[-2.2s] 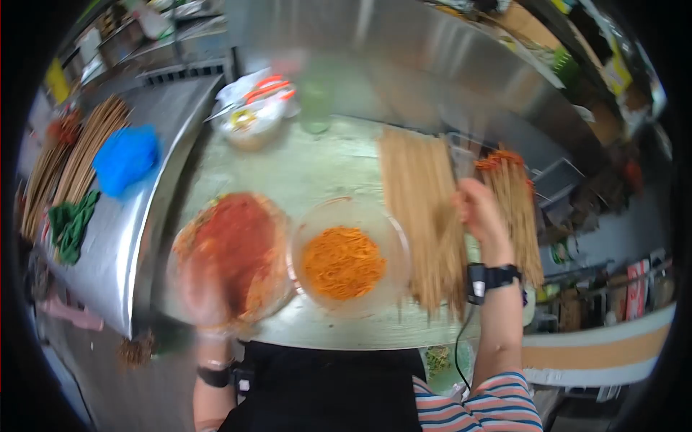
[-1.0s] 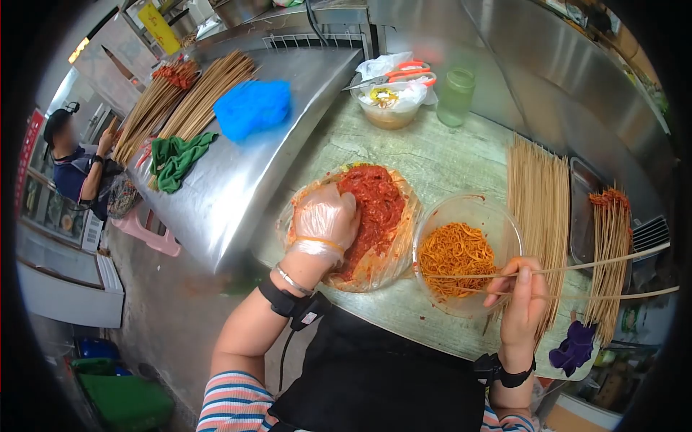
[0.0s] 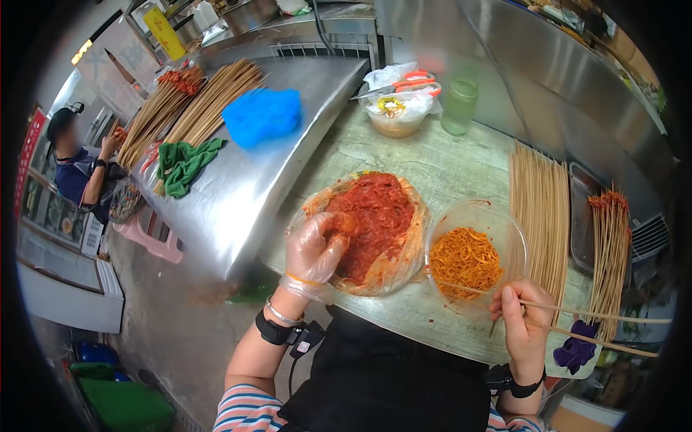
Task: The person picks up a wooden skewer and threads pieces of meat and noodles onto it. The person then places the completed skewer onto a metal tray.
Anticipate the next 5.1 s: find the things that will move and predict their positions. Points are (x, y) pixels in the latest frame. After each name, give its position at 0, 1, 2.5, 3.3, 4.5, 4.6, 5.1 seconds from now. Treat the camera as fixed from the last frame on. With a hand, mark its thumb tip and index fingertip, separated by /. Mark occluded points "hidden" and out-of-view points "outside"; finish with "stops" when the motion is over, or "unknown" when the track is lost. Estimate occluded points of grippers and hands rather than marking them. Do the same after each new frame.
pair of wooden skewers: (546, 314) (575, 299) (604, 286) (594, 273) (568, 291) (570, 288) (565, 298)
slice of red marinated meat: (342, 224) (342, 222) (360, 250) (379, 255) (433, 256) (435, 255) (437, 260)
left hand: (341, 236)/(343, 216) (348, 221)/(355, 211) (368, 239)/(369, 234) (389, 247)/(395, 236) (412, 230)/(442, 235) (424, 236)/(441, 234) (428, 247)/(441, 239)
right hand: (505, 290)/(501, 300) (573, 270)/(548, 280) (600, 259)/(574, 266) (593, 250)/(571, 255) (591, 275)/(556, 279) (595, 273)/(562, 275) (581, 281)/(544, 285)

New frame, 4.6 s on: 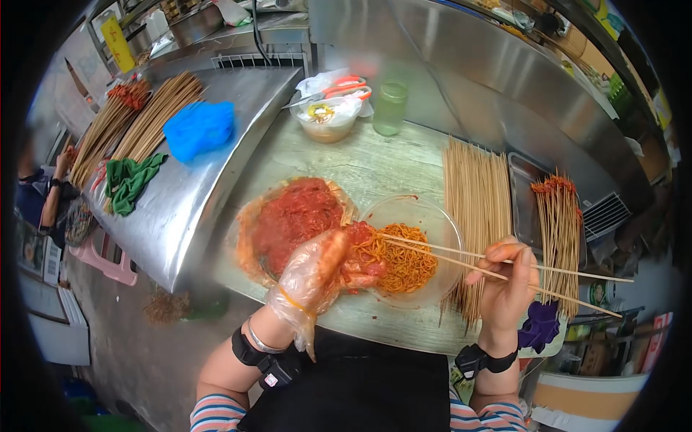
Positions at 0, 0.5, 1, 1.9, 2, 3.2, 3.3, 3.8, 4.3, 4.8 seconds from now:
pair of wooden skewers: (506, 270) (500, 279) (502, 261) (512, 265) (508, 263) (480, 249) (480, 250) (502, 256) (499, 258) (507, 252)
slice of red marinated meat: (358, 251) (360, 255) (357, 257) (341, 259) (343, 261) (357, 270) (357, 270) (357, 262) (354, 258) (357, 263)
small clump of orange noodles: (370, 246) (368, 259) (371, 260) (370, 257) (373, 257) hidden hidden hidden hidden hidden
left hand: (341, 233)/(365, 230) (347, 243)/(364, 235) (354, 253)/(362, 240) (355, 260)/(362, 245) (355, 260)/(362, 245) (361, 275)/(373, 258) (358, 275)/(373, 258) (361, 269)/(369, 245) (357, 258)/(365, 242) (352, 254)/(368, 246)
right hand: (532, 252)/(494, 258) (515, 261)/(475, 270) (540, 237)/(507, 248) (523, 245)/(491, 252) (522, 244)/(493, 251) (502, 227)/(484, 238) (500, 227)/(482, 238) (508, 233)/(486, 245) (521, 235)/(498, 244) (505, 228)/(483, 239)

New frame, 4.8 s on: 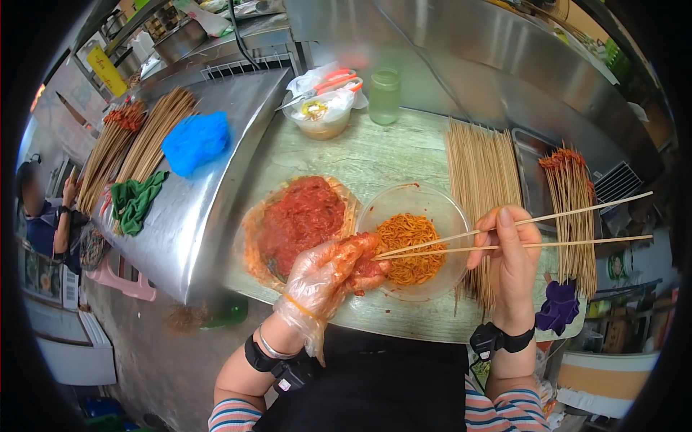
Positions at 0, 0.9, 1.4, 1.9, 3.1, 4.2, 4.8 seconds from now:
pair of wooden skewers: (514, 235) (488, 277) (466, 309) (412, 335) (568, 204) hidden hidden
pair of wooden skewers: hidden hidden hidden hidden hidden (502, 216) (529, 195)
slice of red marinated meat: (364, 258) (339, 240) (328, 240) (315, 236) (556, 163) hidden hidden
left hand: (351, 251)/(368, 241) (306, 233)/(321, 216) (298, 238)/(308, 218) (287, 243)/(291, 221) (284, 226)/(274, 203) (284, 230)/(282, 213) (287, 228)/(287, 212)
right hand: (509, 211)/(488, 224) (499, 263)/(465, 262) (432, 298)/(421, 288) (359, 305)/(357, 297) (574, 207)/(567, 202) (496, 211)/(501, 220) (528, 190)/(523, 197)

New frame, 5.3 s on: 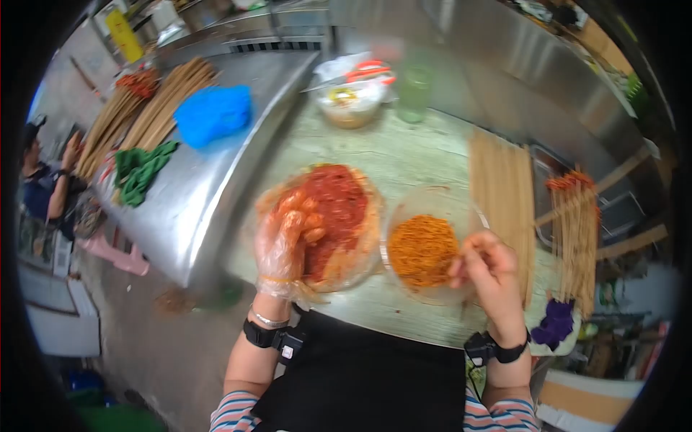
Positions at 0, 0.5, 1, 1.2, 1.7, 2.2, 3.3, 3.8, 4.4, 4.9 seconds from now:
pair of wooden skewers: (546, 238) (495, 268) (500, 268) (503, 269) (515, 268) (558, 272) (568, 274) (561, 264) (556, 252) (541, 262)
slice of red marinated meat: hidden (292, 240) (303, 226) (294, 221) (317, 239) (332, 240) (338, 239) (338, 240) (388, 241) (402, 242)
small clump of orange noodles: hidden hidden hidden hidden hidden hidden hidden hidden (445, 204) (414, 233)
left hand: (294, 214)/(298, 194) (294, 247)/(295, 237) (303, 231)/(302, 223) (294, 223)/(301, 218) (305, 226)/(319, 225) (334, 237)/(339, 228) (334, 228)/(341, 223) (333, 229)/(339, 224) (355, 215)/(387, 221) (366, 221)/(401, 226)
right hand: (469, 250)/(465, 251) (471, 247)/(457, 263) (468, 248)/(458, 262) (467, 249)/(456, 264) (466, 250)/(455, 269) (513, 249)/(494, 262) (544, 244)/(519, 256) (549, 237)/(522, 247) (590, 239)/(566, 242) (568, 245)/(539, 252)

